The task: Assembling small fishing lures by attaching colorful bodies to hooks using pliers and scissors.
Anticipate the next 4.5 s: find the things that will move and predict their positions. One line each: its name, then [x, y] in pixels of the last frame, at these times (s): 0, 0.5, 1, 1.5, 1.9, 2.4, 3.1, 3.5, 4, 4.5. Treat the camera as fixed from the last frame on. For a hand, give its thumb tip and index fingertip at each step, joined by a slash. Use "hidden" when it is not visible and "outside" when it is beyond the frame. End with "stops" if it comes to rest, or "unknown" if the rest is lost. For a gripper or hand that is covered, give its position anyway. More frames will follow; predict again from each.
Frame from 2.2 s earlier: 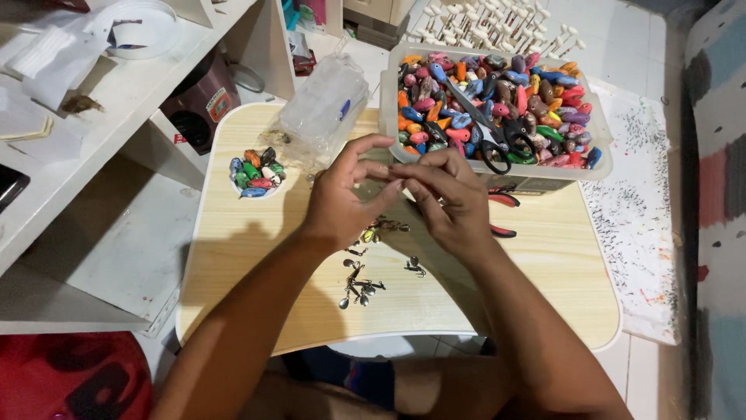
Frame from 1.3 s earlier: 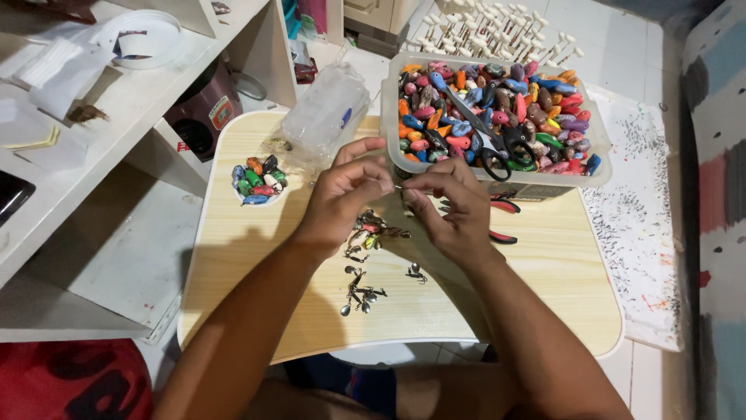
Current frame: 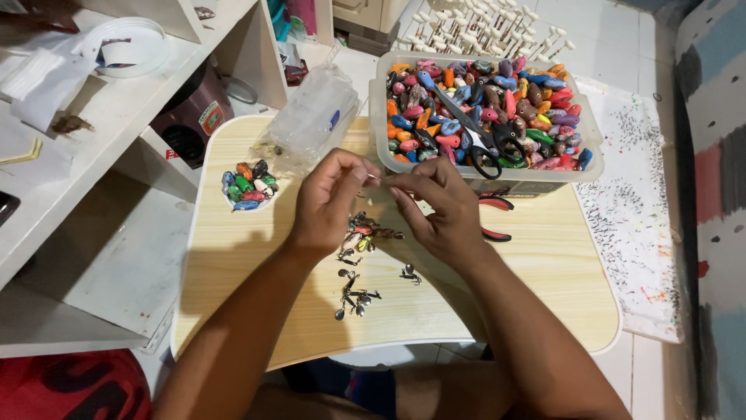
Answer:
black-handled scissors: [476, 129] [476, 129] [472, 130] [493, 127] stops
thin wire with spinner hook: [372, 177] [350, 173] [339, 156] [341, 155] [344, 153] [351, 158] [354, 159] [355, 159] [354, 158] [347, 153]
left hand: [360, 169]/[370, 175] [333, 162]/[344, 172] [325, 157]/[334, 159] [326, 159]/[337, 159] [331, 159]/[341, 158] [339, 163]/[351, 164] [344, 165]/[356, 165] [346, 167]/[357, 165] [344, 165]/[356, 165] [337, 163]/[349, 160]
right hand: [394, 187]/[386, 179] [415, 195]/[408, 186] [454, 187]/[466, 143] [505, 162]/[496, 143] [478, 160]/[465, 149] [428, 187]/[436, 160] [440, 180]/[444, 144] [448, 162]/[452, 148] [450, 159]/[452, 154] [444, 166]/[441, 161]

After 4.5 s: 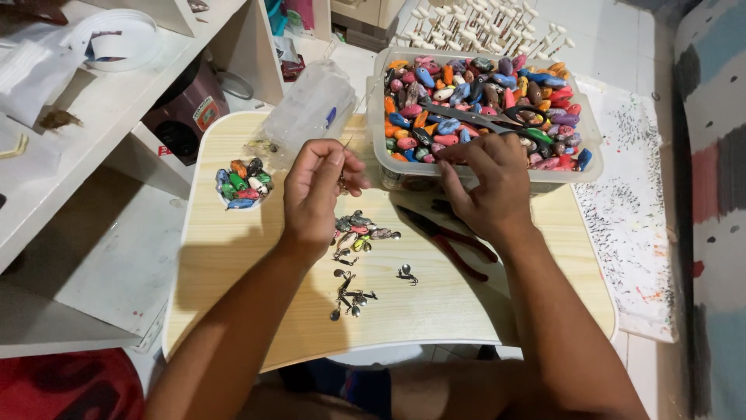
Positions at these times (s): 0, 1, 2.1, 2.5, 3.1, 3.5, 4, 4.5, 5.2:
thin wire with spinner hook: [344, 147] [351, 153] [353, 152] [351, 152] [356, 156] [368, 163] stops
left hand: [334, 157]/[346, 154] [342, 155]/[350, 153] [344, 157]/[353, 156] [344, 157]/[352, 156] [350, 162]/[355, 162] [365, 171]/[370, 170] stops
right hand: [443, 161]/[441, 156] [499, 151]/[486, 146] [482, 155]/[473, 137] [486, 151]/[477, 135] [424, 169]/[425, 158] [429, 169]/[426, 155] [428, 171]/[428, 160] [411, 190]/[409, 154] [449, 154]/[446, 146]

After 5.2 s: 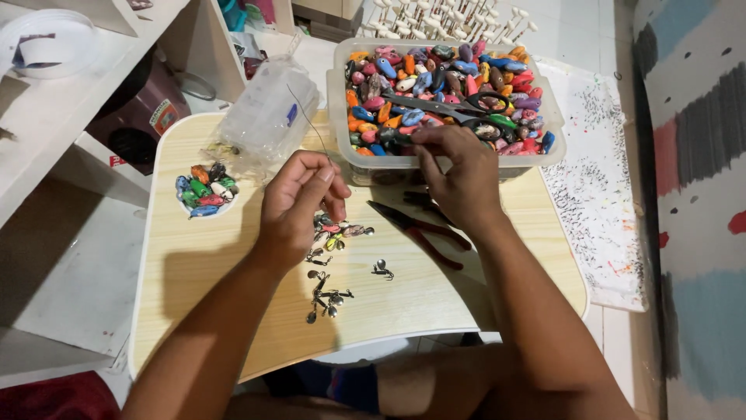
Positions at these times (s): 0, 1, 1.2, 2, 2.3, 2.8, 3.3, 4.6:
thin wire with spinner hook: [330, 162] [317, 159] [320, 158] [329, 163] [335, 165] [331, 159] [331, 158] [357, 176]
left hand: [326, 172]/[336, 171] [314, 169]/[324, 168] [316, 168]/[328, 167] [329, 176]/[336, 176] [333, 180]/[339, 178] [328, 175]/[333, 169] [327, 171]/[336, 168] [356, 186]/[363, 178]
right hand: [416, 148]/[412, 139] [432, 138]/[428, 128] [428, 141]/[425, 133] [552, 112]/[554, 98] [562, 132]/[570, 117] [432, 93]/[432, 84] [406, 85]/[409, 75] [372, 194]/[375, 170]

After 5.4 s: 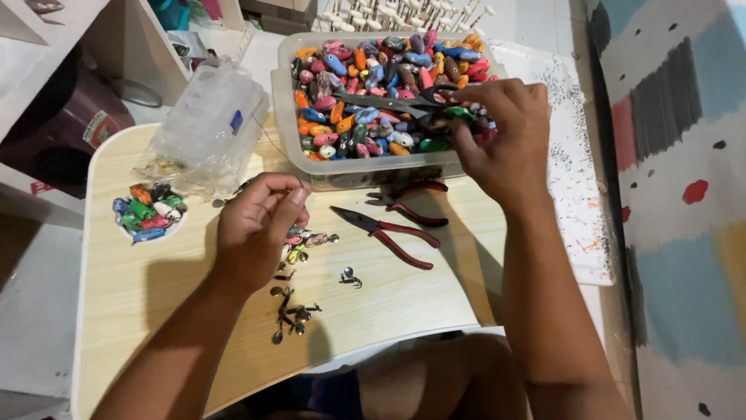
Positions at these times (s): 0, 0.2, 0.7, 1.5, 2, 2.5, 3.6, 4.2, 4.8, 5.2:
black-handled scissors: [408, 106] [408, 106] [410, 102] [407, 103] [407, 105] [409, 100] [384, 110] stops
right hand: [457, 120]/[452, 100] [461, 141]/[466, 111] [461, 107]/[460, 109] [452, 121]/[454, 115] [471, 111]/[480, 106] [439, 116]/[435, 109] [397, 138]/[424, 120] [407, 130]/[407, 117] [399, 96]/[399, 82] [400, 88]/[401, 83]

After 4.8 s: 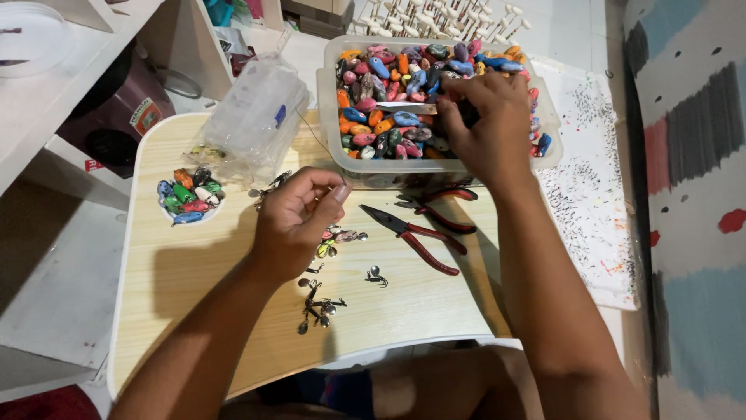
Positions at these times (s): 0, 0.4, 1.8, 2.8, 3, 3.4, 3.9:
light blue lure body: hidden hidden [465, 125] [383, 194] [380, 197] [383, 186] [396, 182]
pink lure body: hidden hidden [457, 121] [376, 192] [370, 195] [365, 187] [359, 192]
grey-mauve lure body: hidden hidden hidden [366, 176] [361, 191] [349, 193] [346, 189]
dark green lure body: hidden hidden [449, 109] hidden hidden [342, 203] [335, 193]
left hand: [342, 198]/[345, 191] [342, 200]/[346, 193] [347, 198]/[352, 191] [370, 210]/[359, 152] [366, 211]/[365, 169] [344, 204]/[349, 182] [342, 199]/[344, 183]
right hand: [444, 101]/[446, 88] [446, 94]/[448, 89] [453, 129]/[474, 111] [383, 203]/[376, 174] [381, 206]/[374, 179] [388, 197]/[386, 171] [407, 179]/[399, 162]

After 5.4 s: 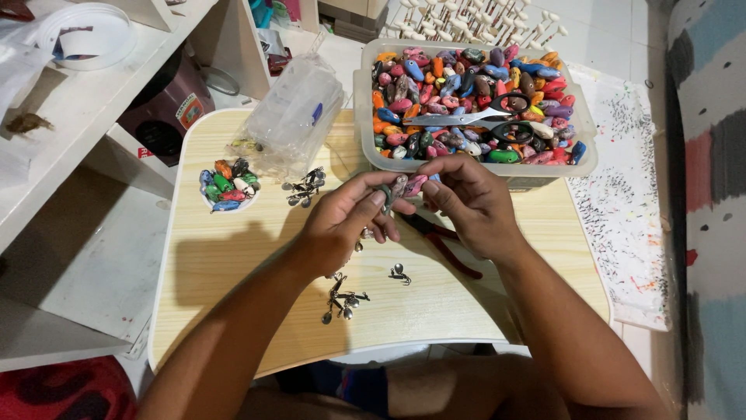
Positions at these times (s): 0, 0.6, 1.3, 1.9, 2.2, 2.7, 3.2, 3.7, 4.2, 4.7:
light blue lure body: [432, 178] [436, 176] [430, 171] [425, 168] [401, 195] [354, 157] [349, 165] [345, 172] [342, 178] hidden
pink lure body: [415, 184] [418, 183] [464, 137] hidden hidden hidden hidden hidden hidden hidden
grey-mauve lure body: [397, 187] [403, 188] [376, 178] [379, 220] [381, 242] [383, 278] [384, 271] [479, 127] stops
dark green lure body: [385, 196] [391, 197] hidden hidden hidden hidden [348, 186] [355, 179] [362, 171] hidden
left hand: [377, 195]/[399, 180] [381, 197]/[395, 181] [375, 189]/[382, 169] [373, 189]/[382, 175] [392, 205]/[392, 176] [356, 171]/[353, 150] [334, 184]/[351, 180] [353, 201]/[353, 197] [364, 185]/[355, 166] [386, 145]/[395, 128]
right hand: [428, 186]/[422, 172] [432, 185]/[425, 170] [466, 141]/[458, 127] [432, 179]/[423, 152] [410, 201]/[405, 157] [395, 269]/[395, 245] [390, 278]/[393, 266] [480, 137]/[480, 134] [482, 143]/[487, 131] [487, 147]/[490, 126]

